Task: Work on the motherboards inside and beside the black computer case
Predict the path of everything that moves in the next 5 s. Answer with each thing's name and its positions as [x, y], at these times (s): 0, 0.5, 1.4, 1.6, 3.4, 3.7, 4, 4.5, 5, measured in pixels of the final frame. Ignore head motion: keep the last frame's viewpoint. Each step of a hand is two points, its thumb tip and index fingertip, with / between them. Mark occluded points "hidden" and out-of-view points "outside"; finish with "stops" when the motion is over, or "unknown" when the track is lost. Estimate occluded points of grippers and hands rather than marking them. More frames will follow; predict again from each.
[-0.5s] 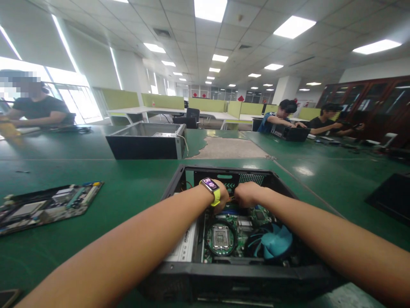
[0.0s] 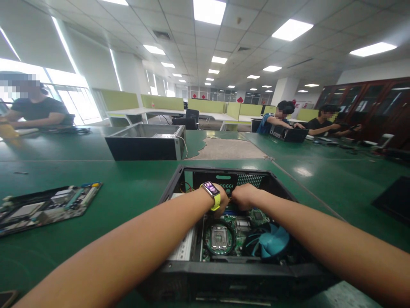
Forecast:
loose black motherboard: [42, 208] [42, 208] [42, 208] [42, 208] hidden [115, 211] [188, 240] [213, 255] [217, 260]
left hand: [212, 223]/[214, 215] [215, 225]/[216, 219] [209, 229]/[224, 210] unknown
right hand: [241, 208]/[238, 203] [240, 212]/[237, 203] [233, 192]/[237, 193] [289, 228]/[285, 230] unknown

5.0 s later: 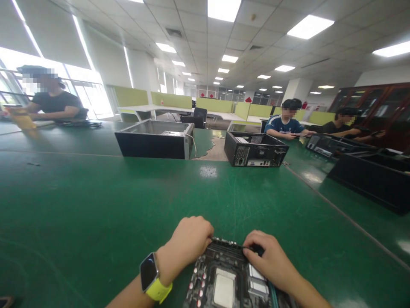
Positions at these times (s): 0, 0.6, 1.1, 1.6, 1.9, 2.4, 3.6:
loose black motherboard: [231, 281] [231, 283] [235, 274] [150, 223] [118, 203] [24, 216] [51, 212]
RAM stick: [227, 244] [227, 244] [229, 246] [146, 201] [116, 185] [53, 180] hidden
left hand: [208, 240]/[207, 243] [205, 241]/[207, 243] outside/[280, 305] unknown
right hand: [246, 250]/[245, 254] [247, 253]/[245, 255] [270, 217]/[282, 234] [264, 222]/[279, 236] [263, 224]/[278, 237] [261, 221]/[275, 234] [242, 149]/[248, 145]

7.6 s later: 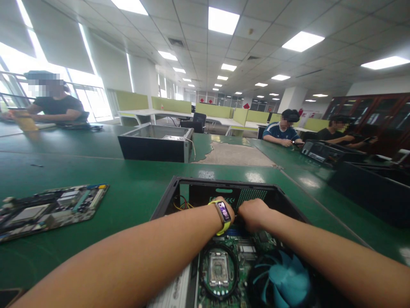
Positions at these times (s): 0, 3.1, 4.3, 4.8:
loose black motherboard: [48, 211] [82, 209] [214, 262] [213, 264]
left hand: [223, 234]/[231, 228] [127, 202]/[117, 192] unknown
right hand: [249, 226]/[245, 218] [213, 216]/[213, 223] [237, 229]/[236, 236] [237, 229]/[235, 237]

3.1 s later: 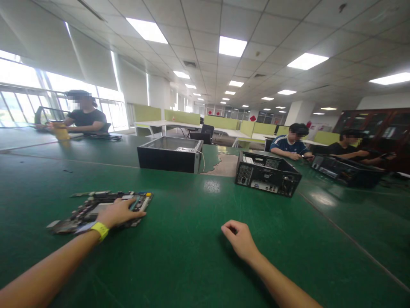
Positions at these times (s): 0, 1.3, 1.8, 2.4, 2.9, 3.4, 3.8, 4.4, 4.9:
loose black motherboard: [106, 212] [223, 277] stops
RAM stick: [82, 195] hidden hidden [226, 248] [226, 245] [215, 236] stops
right hand: [225, 227]/[224, 234] [248, 243]/[247, 250] [248, 243]/[246, 251] [234, 254]/[232, 254] [240, 251]/[232, 248] [232, 238]/[226, 237] stops

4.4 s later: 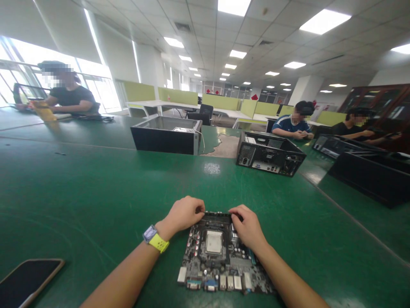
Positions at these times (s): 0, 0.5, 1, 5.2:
right hand: [235, 216]/[228, 214] [234, 216]/[228, 214] [233, 216]/[229, 216] [256, 148]/[262, 149]

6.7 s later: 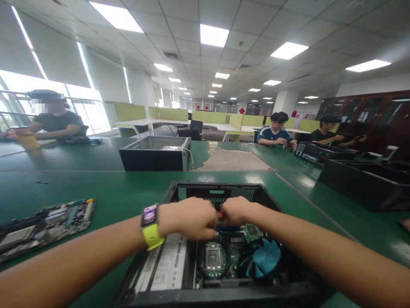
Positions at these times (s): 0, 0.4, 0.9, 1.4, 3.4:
black open computer case with blue fan: [221, 244] [221, 244] [221, 244] [221, 244] [234, 205]
left hand: [214, 236]/[208, 235] [208, 231]/[216, 224] [210, 229]/[218, 224] [212, 230]/[218, 223] [192, 226]/[184, 193]
right hand: [226, 224]/[228, 218] [237, 226]/[233, 221] [234, 222]/[232, 217] [235, 222]/[233, 216] [244, 231]/[243, 215]

